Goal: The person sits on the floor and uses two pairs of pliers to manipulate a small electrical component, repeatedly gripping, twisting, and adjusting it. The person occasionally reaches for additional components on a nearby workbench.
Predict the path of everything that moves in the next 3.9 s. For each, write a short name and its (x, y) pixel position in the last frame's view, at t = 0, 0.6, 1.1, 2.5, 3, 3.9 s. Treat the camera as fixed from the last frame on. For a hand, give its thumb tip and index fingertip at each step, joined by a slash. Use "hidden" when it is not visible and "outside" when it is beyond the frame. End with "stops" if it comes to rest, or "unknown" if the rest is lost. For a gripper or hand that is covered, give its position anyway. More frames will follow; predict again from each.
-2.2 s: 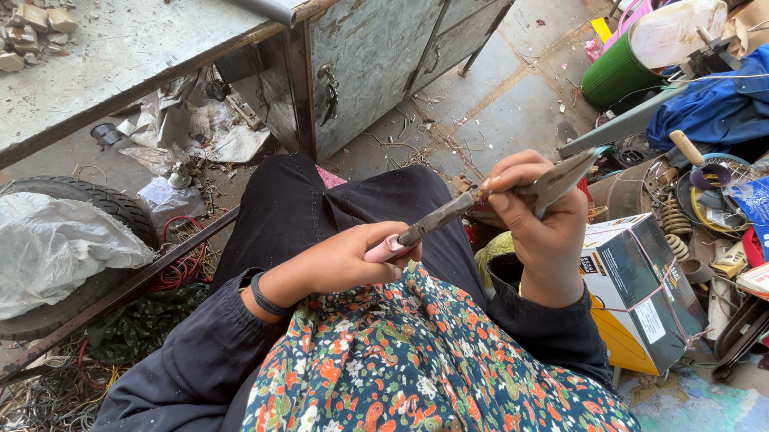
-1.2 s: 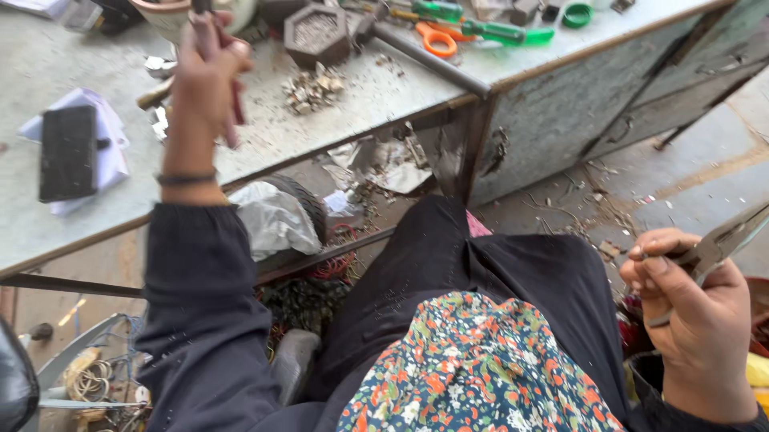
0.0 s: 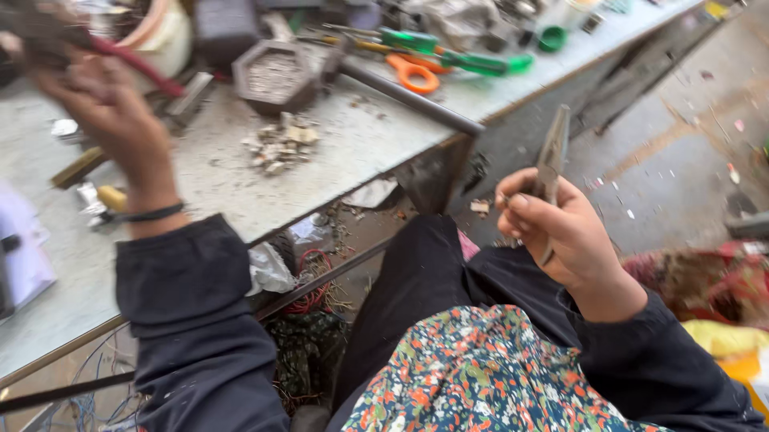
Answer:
pliers with red and pink handles: (75, 38) (192, 55) (149, 52) (156, 136) (483, 272) (516, 289)
bare metal needle-nose pliers: (548, 180) (312, 45) (304, 44) (574, 176) (708, 328) (630, 325)
small electrical component: (502, 199) hidden hidden (521, 197) (625, 323) (586, 315)
left hand: (109, 74)/(36, 55) (252, 99)/(210, 48) (194, 61)/(164, 34) (193, 148)/(123, 93) (470, 271)/(513, 245) (478, 300)/(536, 269)
right hand: (518, 199)/(508, 188) (284, 69)/(275, 55) (285, 91)/(288, 78) (544, 204)/(538, 189) (636, 337)/(652, 322) (592, 328)/(605, 315)

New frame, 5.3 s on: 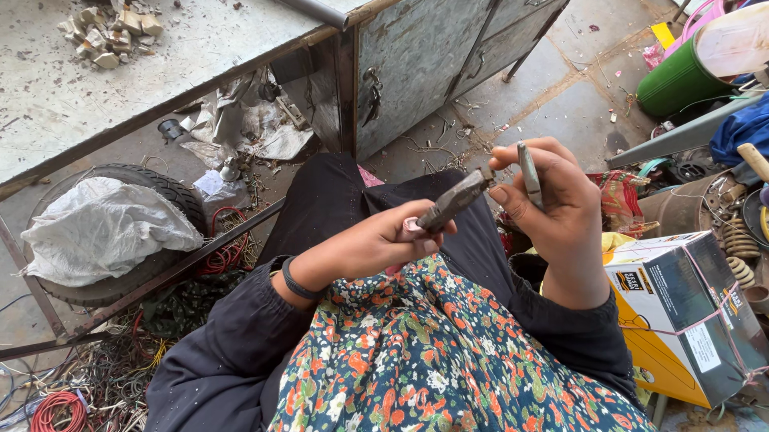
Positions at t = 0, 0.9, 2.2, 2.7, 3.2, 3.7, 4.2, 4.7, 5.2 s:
pliers with red and pink handles: (437, 214) (443, 221) (442, 225) (428, 214) (365, 169) (390, 185) (414, 208) (426, 226) (428, 226)
bare metal needle-nose pliers: (530, 180) (536, 168) (537, 170) (540, 163) (483, 190) (475, 197) (494, 210) (484, 208) (478, 203)
small electrical component: (487, 175) (490, 178) (488, 181) (461, 165) (393, 123) (420, 139) (448, 159) (467, 185) (467, 187)
left hand: (433, 248)/(449, 233) (436, 259)/(461, 235) (439, 259)/(463, 228) (443, 239)/(443, 239) (394, 176)/(383, 169) (415, 211)/(407, 201) (433, 247)/(430, 241) (437, 266)/(435, 259) (439, 265)/(436, 259)
right hand: (493, 192)/(501, 156) (498, 185)/(496, 168) (499, 187)/(497, 169) (505, 183)/(503, 154) (506, 233)/(448, 177) (473, 225)/(457, 196) (495, 221)/(480, 204) (485, 223)/(472, 208) (485, 223)/(465, 215)

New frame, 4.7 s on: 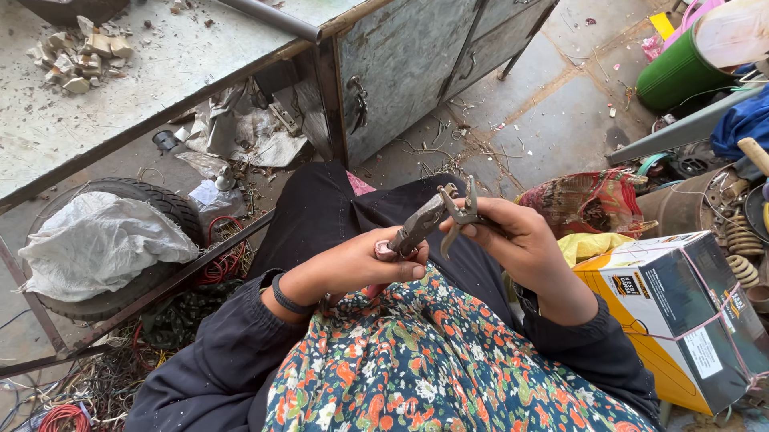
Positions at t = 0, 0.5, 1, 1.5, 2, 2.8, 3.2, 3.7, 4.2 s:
pliers with red and pink handles: (408, 234) (411, 234) (411, 229) (330, 227) (324, 236) (323, 244) (324, 245) (330, 255) (338, 210)
bare metal needle-nose pliers: (466, 214) (460, 208) (466, 211) (448, 231) (415, 249) (391, 260) (388, 253) (395, 283) (417, 235)
small electrical component: (448, 191) (448, 193) (453, 195) (390, 223) (380, 240) (377, 251) (373, 252) (387, 246) (402, 240)
left hand: (420, 275)/(419, 267) (422, 273)/(420, 267) (424, 254)/(416, 243) (313, 236)/(319, 218) (307, 241)/(303, 227) (310, 249)/(304, 232) (311, 251)/(304, 234) (319, 258)/(329, 247) (367, 248)/(365, 229)
right hand: (468, 229)/(454, 215) (468, 229)/(448, 221) (478, 231)/(458, 212) (460, 238)/(438, 222) (420, 267)/(407, 244) (396, 290)/(388, 245) (405, 266)/(389, 232) (408, 294)/(390, 268) (413, 257)/(406, 246)

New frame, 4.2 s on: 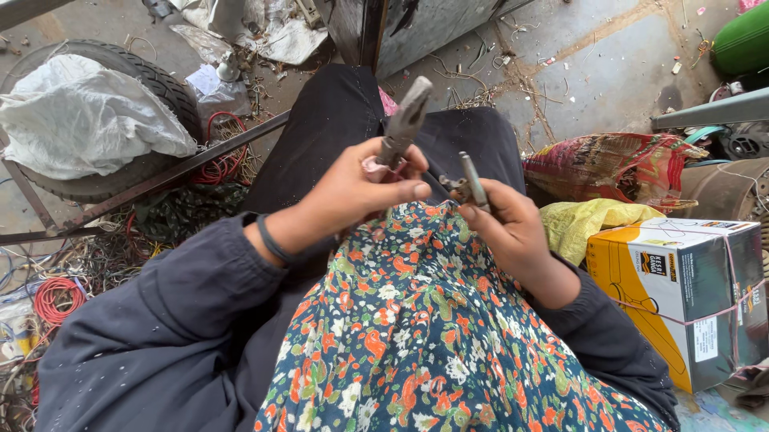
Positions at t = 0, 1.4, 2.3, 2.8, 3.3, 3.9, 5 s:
pliers with red and pink handles: (398, 138) (433, 176) (436, 175) (445, 191) (449, 194) (453, 196) (454, 199)
bare metal needle-nose pliers: (476, 187) (526, 208) (545, 179) (582, 160) (549, 181) (550, 188) (551, 199)
small electrical component: (457, 188) (499, 189) (495, 184) (533, 150) (520, 155) (523, 156) (525, 164)
left hand: (423, 191)/(423, 168) (435, 212)/(439, 219) (434, 215)/(457, 204) (426, 228)/(428, 211) (431, 230)/(435, 222) (435, 233)/(442, 225) (435, 239)/(433, 236)
right hand: (466, 211)/(459, 197) (488, 199)/(498, 188) (510, 185)/(515, 174) (544, 150)/(558, 144) (521, 159)/(537, 156) (521, 163)/(538, 160) (525, 170)/(542, 166)

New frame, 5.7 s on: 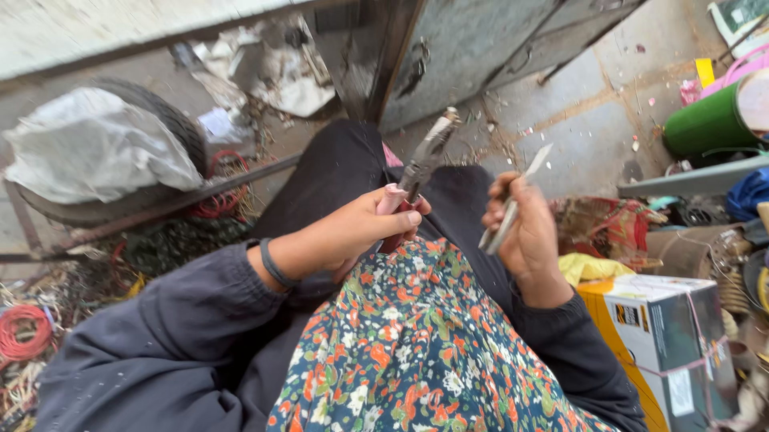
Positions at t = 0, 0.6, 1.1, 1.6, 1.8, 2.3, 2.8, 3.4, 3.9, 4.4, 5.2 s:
pliers with red and pink handles: (416, 175) (369, 119) (449, 156) (479, 207) (475, 207) (472, 208) (476, 219) (473, 249) (475, 250) (476, 224) (473, 233)
bare metal needle-nose pliers: (509, 210) (409, 233) (522, 204) (526, 216) (525, 212) (526, 209) (536, 219) (546, 255) (561, 264) (533, 231) (535, 234)
small electrical component: (452, 115) (374, 19) (477, 89) (527, 165) (522, 165) (521, 170) (531, 184) (534, 235) (542, 238) (534, 192) (541, 199)
left hand: (415, 220)/(423, 214) (390, 157)/(398, 153) (471, 205)/(467, 196) (478, 253)/(478, 240) (470, 255)/(473, 240) (465, 257)/(466, 244) (467, 264)/(467, 254) (461, 292)/(452, 275) (461, 287)/(456, 265) (476, 266)/(472, 248) (471, 267)/(465, 250)
right hand: (517, 186)/(505, 180) (414, 246)/(397, 247) (535, 224)/(506, 204) (537, 237)/(512, 217) (537, 232)/(509, 209) (535, 230)/(515, 205) (563, 243)/(502, 248) (553, 273)/(545, 276) (569, 283)/(550, 253) (547, 249)/(497, 235) (551, 252)/(508, 255)

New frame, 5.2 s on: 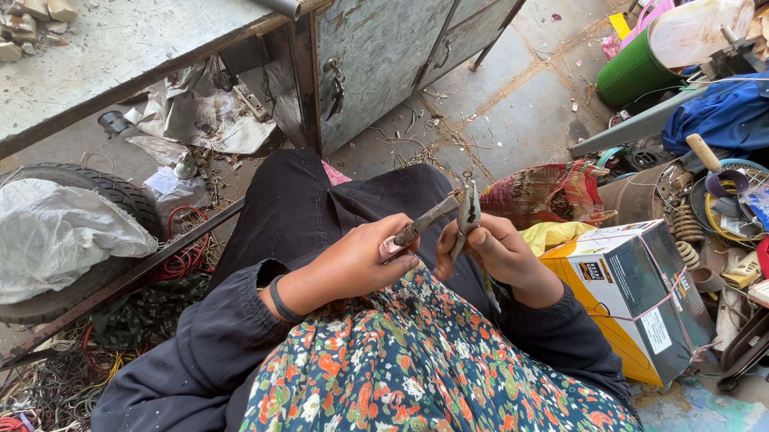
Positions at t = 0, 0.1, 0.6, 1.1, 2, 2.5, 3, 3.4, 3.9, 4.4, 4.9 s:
pliers with red and pink handles: (412, 232) (413, 231) (416, 256) (413, 249) (402, 213) (407, 211) (406, 209) (408, 207) (377, 187) (366, 191) (394, 191)
bare metal needle-nose pliers: (466, 220) (470, 220) (505, 253) (488, 251) (487, 191) (508, 181) (496, 176) (492, 175) (526, 192) (563, 277) (571, 242)
small electrical component: (464, 186) (466, 187) (481, 238) (475, 229) (443, 182) (453, 183) (449, 178) (451, 176) (397, 151) (383, 155) (412, 130)
left hand: (417, 264)/(409, 249) (417, 268)/(409, 252) (404, 291)/(399, 272) (404, 282)/(401, 263) (414, 232)/(408, 208) (415, 232)/(409, 207) (415, 230)/(406, 207) (413, 228)/(406, 206) (394, 219)/(387, 202) (391, 223)/(384, 204) (414, 236)/(410, 232)
right hand: (482, 233)/(450, 244) (481, 233)/(456, 245) (505, 280)/(499, 258) (508, 244)/(472, 225) (463, 199)/(446, 190) (459, 204)/(466, 189) (466, 191)/(460, 186) (462, 190)/(458, 181) (498, 209)/(496, 204) (559, 290)/(569, 289) (556, 249)/(557, 245)

